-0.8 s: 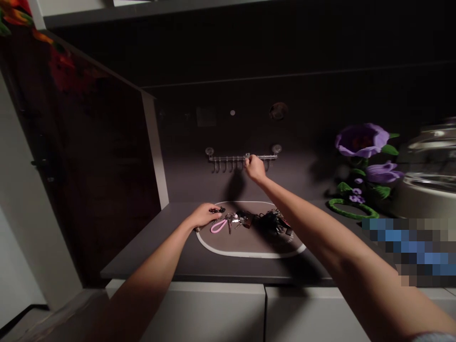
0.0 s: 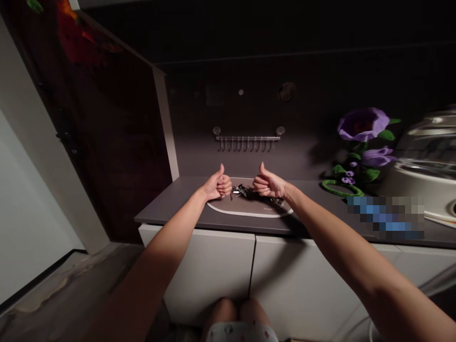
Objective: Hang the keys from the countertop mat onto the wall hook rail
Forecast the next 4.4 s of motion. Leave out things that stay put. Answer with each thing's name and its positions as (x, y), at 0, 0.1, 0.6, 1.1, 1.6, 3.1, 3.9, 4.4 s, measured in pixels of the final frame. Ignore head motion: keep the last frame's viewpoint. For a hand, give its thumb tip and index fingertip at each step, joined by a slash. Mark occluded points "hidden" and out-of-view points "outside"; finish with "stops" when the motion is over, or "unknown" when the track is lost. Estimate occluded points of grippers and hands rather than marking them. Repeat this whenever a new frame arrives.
left hand: (222, 164)/(218, 183) (219, 167)/(218, 187) (219, 168)/(218, 188) (225, 162)/(222, 166) (222, 181)/(224, 181) (219, 178)/(221, 176) (223, 174)/(222, 174) (220, 168)/(222, 169)
right hand: (260, 162)/(266, 182) (269, 166)/(270, 186) (270, 169)/(269, 189) (232, 163)/(232, 169) (228, 182)/(227, 182) (224, 177)/(223, 179) (224, 172)/(225, 173) (223, 170)/(225, 171)

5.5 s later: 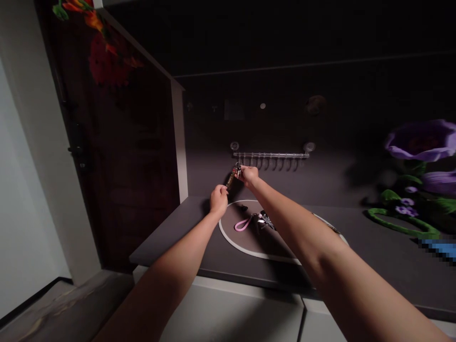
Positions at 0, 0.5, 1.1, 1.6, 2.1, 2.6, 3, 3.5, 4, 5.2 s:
small dark key on ring: hidden hidden hidden (246, 209) (246, 210) (245, 210) (244, 208) (243, 207) (244, 205) (244, 172)
left hand: (223, 187)/(227, 189) (226, 189)/(231, 191) (239, 201)/(241, 202) (244, 210)/(243, 209) (241, 209)/(242, 210) (240, 204)/(241, 206) (239, 199)/(242, 202) (238, 197)/(240, 199) (237, 196)/(239, 199) (239, 200)/(241, 204)
right hand: (239, 169)/(237, 167) (240, 170)/(242, 171) (249, 191)/(247, 190) (253, 210)/(249, 210) (252, 210)/(247, 210) (250, 210)/(246, 208) (246, 204)/(245, 202) (246, 200)/(244, 202) (247, 198)/(245, 199) (248, 166)/(246, 164)

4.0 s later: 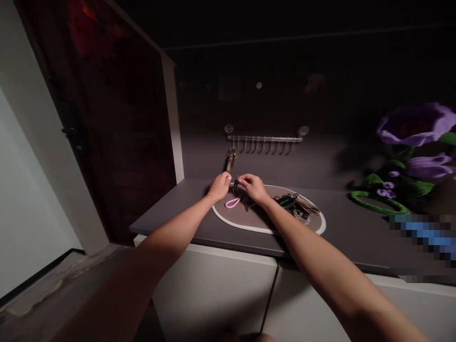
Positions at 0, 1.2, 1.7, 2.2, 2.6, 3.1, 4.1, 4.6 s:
small dark key on ring: (235, 185) (237, 154) stops
keys with pink loop strap: (233, 202) (233, 202) (233, 202) (233, 202) (233, 202) (245, 203) (242, 199) (232, 199)
left hand: (229, 177)/(231, 180) (232, 182)/(234, 185) (232, 182)/(234, 185) (232, 182)/(235, 184) (242, 189)/(243, 190) (243, 197)/(244, 200) (238, 194)/(241, 196) (241, 188)/(241, 187)
right hand: (238, 179)/(237, 180) (241, 149)/(239, 147) (241, 153)/(238, 152) unknown

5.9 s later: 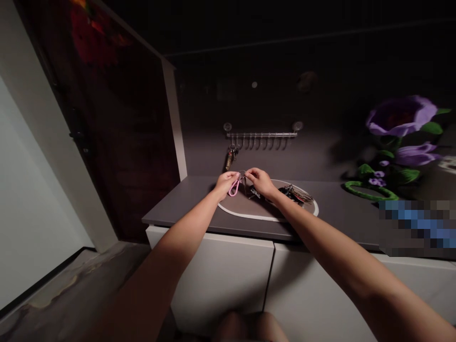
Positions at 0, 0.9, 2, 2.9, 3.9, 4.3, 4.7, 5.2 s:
keys with pink loop strap: (234, 186) (240, 156) stops
left hand: (241, 174)/(240, 175) (235, 175)/(237, 179) (237, 179)/(240, 182) (253, 186)/(254, 188) (252, 182)/(254, 184) (252, 179)/(252, 180) stops
right hand: (246, 173)/(246, 175) (249, 144)/(246, 146) (249, 149)/(246, 150) (263, 184)/(260, 186) (257, 185)/(257, 185) (257, 181)/(256, 181) stops

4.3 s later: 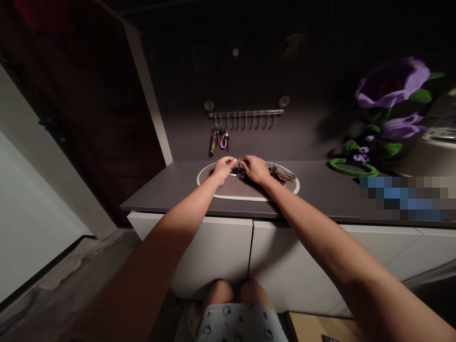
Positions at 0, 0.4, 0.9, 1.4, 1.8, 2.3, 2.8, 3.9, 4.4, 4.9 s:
single metal key on ring: (239, 167) (238, 165) (237, 165) (238, 150) (236, 132) (235, 132) (235, 133) stops
left hand: (236, 160)/(237, 161) (236, 159)/(236, 159) (235, 159)/(237, 159) (232, 158)/(234, 158) (232, 160)/(235, 160) (233, 160)/(235, 161) (233, 161)/(235, 161) (241, 166)/(240, 167) (245, 173)/(241, 175) (241, 172)/(241, 174)
right hand: (241, 162)/(241, 163) (241, 160)/(241, 160) (240, 159)/(240, 161) (239, 144)/(240, 146) (239, 126)/(238, 130) (239, 123)/(236, 126) (239, 127)/(236, 129) (248, 156)/(246, 157) (248, 168)/(246, 170) (248, 169)/(246, 171)

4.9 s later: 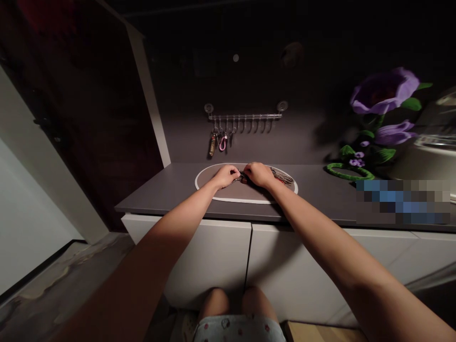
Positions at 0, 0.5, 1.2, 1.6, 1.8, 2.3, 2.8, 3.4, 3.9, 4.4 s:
small bunch of silver keys: (241, 177) (236, 177) (236, 171) (237, 170) (237, 169) (236, 167) (236, 143) (237, 133) stops
left hand: (240, 174)/(239, 176) (239, 170)/(239, 170) (237, 162)/(234, 163) (239, 161)/(235, 163) (239, 161)/(236, 162) (236, 160)/(235, 161) (231, 163)/(234, 164) (232, 164)/(235, 165) stops
right hand: (247, 171)/(245, 174) (245, 171)/(243, 172) (241, 165)/(240, 165) (240, 163)/(241, 164) (240, 162)/(241, 164) (239, 159)/(242, 160) (238, 138)/(242, 139) (241, 126)/(242, 127) (242, 131)/(242, 131) (241, 135)/(243, 134)

